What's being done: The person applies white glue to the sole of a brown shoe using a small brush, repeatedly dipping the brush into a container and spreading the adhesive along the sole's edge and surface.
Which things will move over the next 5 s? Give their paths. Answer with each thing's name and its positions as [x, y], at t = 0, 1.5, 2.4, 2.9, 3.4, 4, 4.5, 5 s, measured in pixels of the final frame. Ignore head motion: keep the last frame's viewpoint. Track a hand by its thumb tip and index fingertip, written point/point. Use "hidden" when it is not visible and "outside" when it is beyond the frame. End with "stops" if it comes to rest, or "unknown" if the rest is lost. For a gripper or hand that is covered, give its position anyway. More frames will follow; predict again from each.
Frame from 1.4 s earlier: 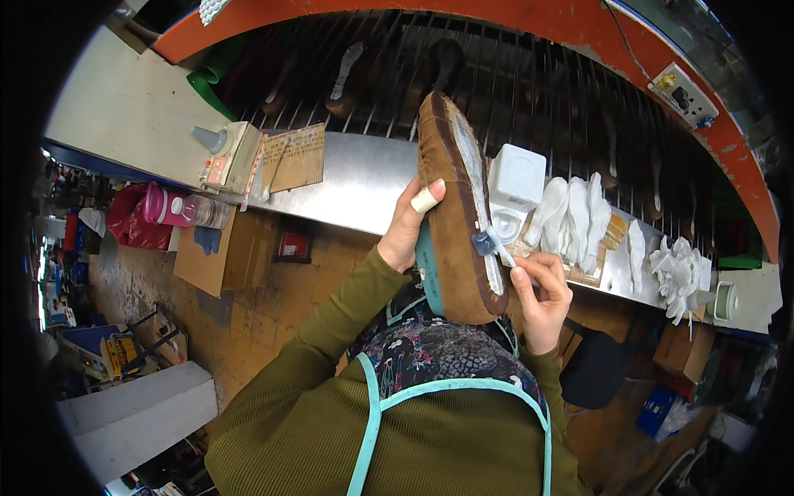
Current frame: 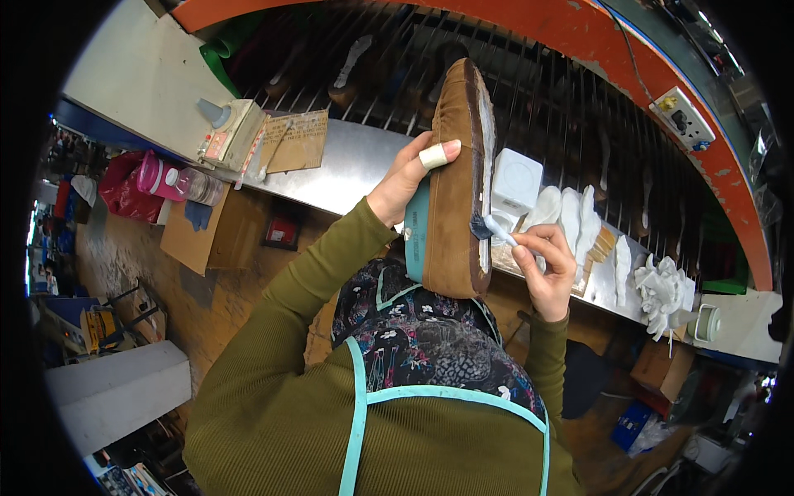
brown suede shoe on a teal last: [459, 180] [483, 241] [497, 302] [491, 306] [442, 244] [377, 169] [413, 177] [477, 191]
small white-handled glue brush: [501, 233] [538, 258] [494, 268] [507, 279] [575, 246] [513, 232] [512, 245] [556, 132]
left hand: [454, 142]/[461, 137] [514, 206]/[533, 217] [502, 299]/[499, 319] [503, 292]/[503, 313] [451, 207]/[486, 222] [334, 149]/[382, 139] [365, 144]/[413, 140] [432, 150]/[483, 160]
right hand: [514, 248]/[515, 235] [545, 265]/[550, 250] [512, 259]/[503, 245] [525, 273]/[518, 259] [574, 263]/[570, 259] [522, 245]/[519, 236] [521, 252]/[518, 255] [569, 161]/[576, 152]

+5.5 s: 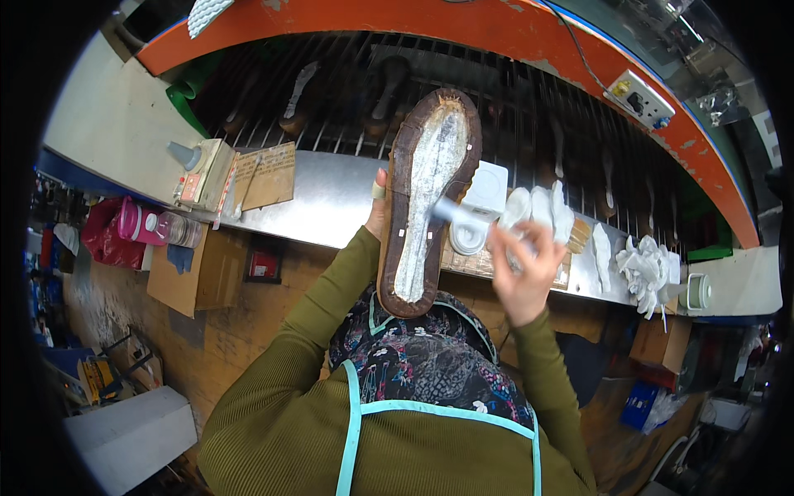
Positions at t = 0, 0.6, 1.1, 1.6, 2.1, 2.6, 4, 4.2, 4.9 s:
brown suede shoe on a teal last: [427, 201] [433, 204] [418, 196] [394, 203] [365, 211] [365, 208] [383, 238] [371, 228] [354, 215]
small white-handled glue brush: [469, 221] [496, 129] [430, 274] [448, 285] [484, 234] [496, 253] stops
left hand: [376, 166]/[440, 163] [382, 168]/[441, 168] [369, 157]/[431, 156] [342, 171]/[401, 167] [346, 193]/[384, 192] [373, 204]/[407, 207] [392, 205]/[410, 205] [380, 192]/[395, 189] [377, 188]/[380, 185]
right hand: [493, 241]/[496, 228] [517, 152]/[521, 146] [466, 274]/[463, 263] [463, 297]/[469, 282] [480, 236]/[483, 229] [422, 191]/[426, 183] [550, 202]/[550, 207] [545, 212]/[547, 214] [554, 199]/[560, 196]

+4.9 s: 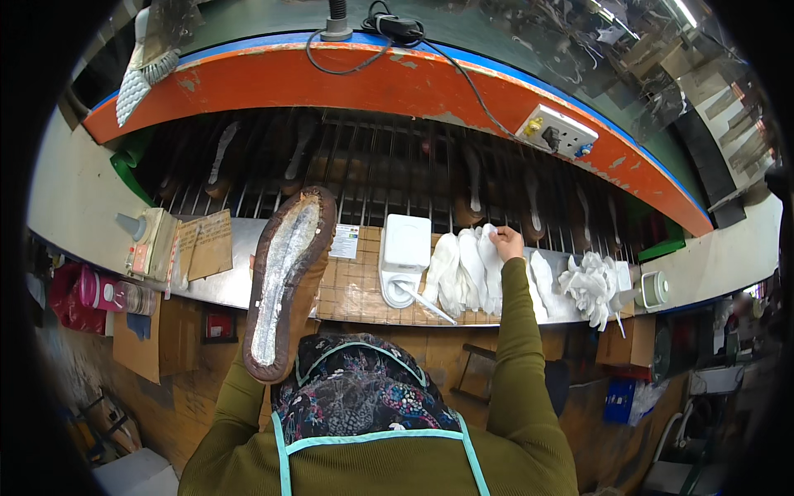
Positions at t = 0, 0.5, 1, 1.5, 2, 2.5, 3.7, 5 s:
brown suede shoe on a teal last: [288, 281] [287, 281] [279, 283] [282, 280] [281, 276] [286, 280] [289, 283] [375, 277]
white sole-shaped filler pad: [491, 263] [484, 260] [515, 274] [489, 280] [490, 278] [490, 278] [491, 280] [383, 310]
left hand: [306, 253]/[309, 249] [307, 274]/[306, 268] [306, 294]/[305, 288] [309, 294]/[306, 286] [307, 295]/[303, 285] [310, 297]/[304, 282] [315, 304]/[306, 279] [316, 271]/[382, 236]
right hand: [487, 234]/[493, 230] [477, 245]/[488, 233] [524, 253]/[523, 245] [479, 248]/[486, 240] [482, 248]/[490, 230] [486, 253]/[487, 240] [491, 280]/[494, 276] [401, 236]/[406, 224]

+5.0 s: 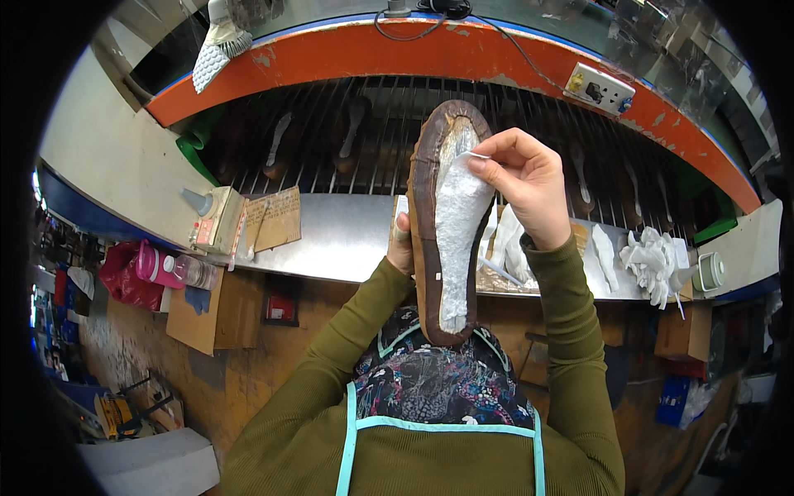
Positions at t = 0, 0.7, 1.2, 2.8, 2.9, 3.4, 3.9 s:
brown suede shoe on a teal last: [447, 223] [434, 223] [429, 237] [395, 240] [394, 240] [416, 236] [436, 232]
small white-handled glue brush: [500, 272] [500, 272] [500, 272] [494, 260] [494, 261] [496, 230] [463, 218]
white sole-shaped filler pad: [458, 236] [440, 215] [426, 218] [393, 220] [393, 220] [418, 216] [440, 212]
left hand: [392, 210]/[451, 191] [381, 219]/[434, 193] [378, 210]/[434, 193] unknown
right hand: [472, 162]/[477, 154] [448, 148]/[465, 126] [473, 200]/[451, 183] [502, 262]/[499, 260] [502, 263]/[499, 260] [503, 244]/[502, 239] [491, 229]/[489, 215]

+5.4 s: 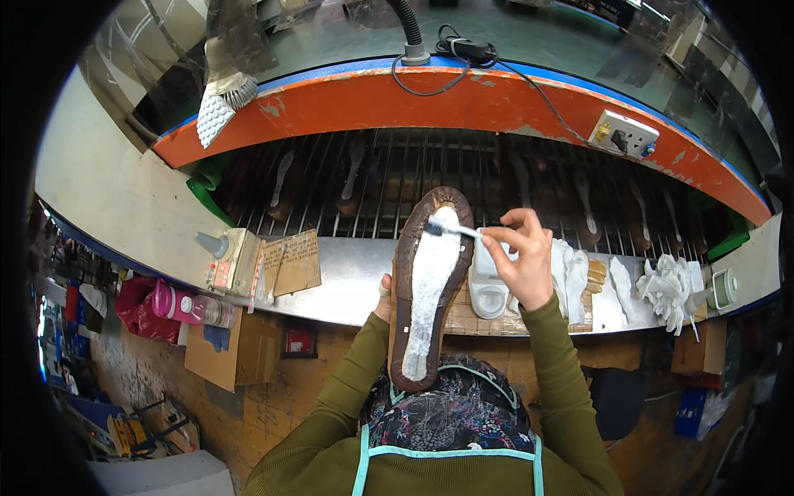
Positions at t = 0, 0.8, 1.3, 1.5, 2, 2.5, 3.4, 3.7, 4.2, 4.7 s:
brown suede shoe on a teal last: [428, 288] [390, 238] [422, 189] [446, 166] [416, 183] stops
small white-handled glue brush: [463, 231] [493, 252] [520, 208] [521, 170] hidden hidden [521, 309] [508, 305] [503, 305] [503, 298]
white sole-shaped filler pad: [431, 273] [381, 218] [400, 196] [406, 189] [415, 178] [411, 170] stops
brown suede shoe on a teal last: [521, 184] [521, 184] [521, 184] [521, 187] [522, 193] [522, 198] [400, 333] [349, 287] [302, 279] [301, 285]
left hand: [381, 272]/[426, 257] [356, 254]/[390, 242] [351, 259]/[362, 248] [341, 276]/[346, 268] [343, 274]/[343, 267] [346, 286]/[348, 274] [391, 371]/[409, 339] [320, 368]/[327, 277] [311, 342]/[284, 280] [323, 325]/[291, 275]
right hand: [487, 243]/[487, 234] [444, 300]/[473, 272] [502, 205]/[497, 204] [488, 174]/[501, 170] [457, 208]/[472, 188] [515, 214]/[534, 193] [530, 318]/[528, 315] [519, 312]/[518, 306] [513, 310]/[513, 308] [512, 302]/[513, 299]

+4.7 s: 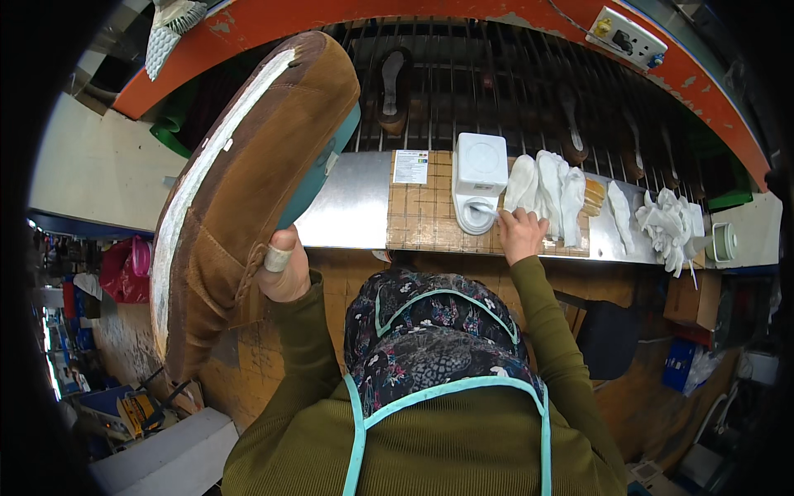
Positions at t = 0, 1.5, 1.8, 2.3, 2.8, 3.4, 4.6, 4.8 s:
small white-handled glue brush: [491, 213] [514, 202] [486, 167] [480, 68] [486, 104] [476, 175] [486, 229] [485, 203]
brown suede shoe on a teal last: [248, 198] [429, 164] [442, 171] [446, 170] [441, 165] [429, 168] [435, 182] [438, 184]
left hand: [275, 242]/[242, 191] [413, 162]/[379, 144] [425, 172]/[400, 164] [424, 177]/[405, 175] [416, 162]/[397, 157] [413, 157]/[389, 144] [431, 168]/[394, 133] [434, 167]/[398, 132]
right hand: [502, 218]/[502, 214] [528, 220]/[531, 202] [500, 197]/[499, 177] [507, 94]/[506, 78] [503, 117]/[502, 102] [498, 184]/[496, 165] [502, 245]/[500, 230] [504, 218]/[504, 204]

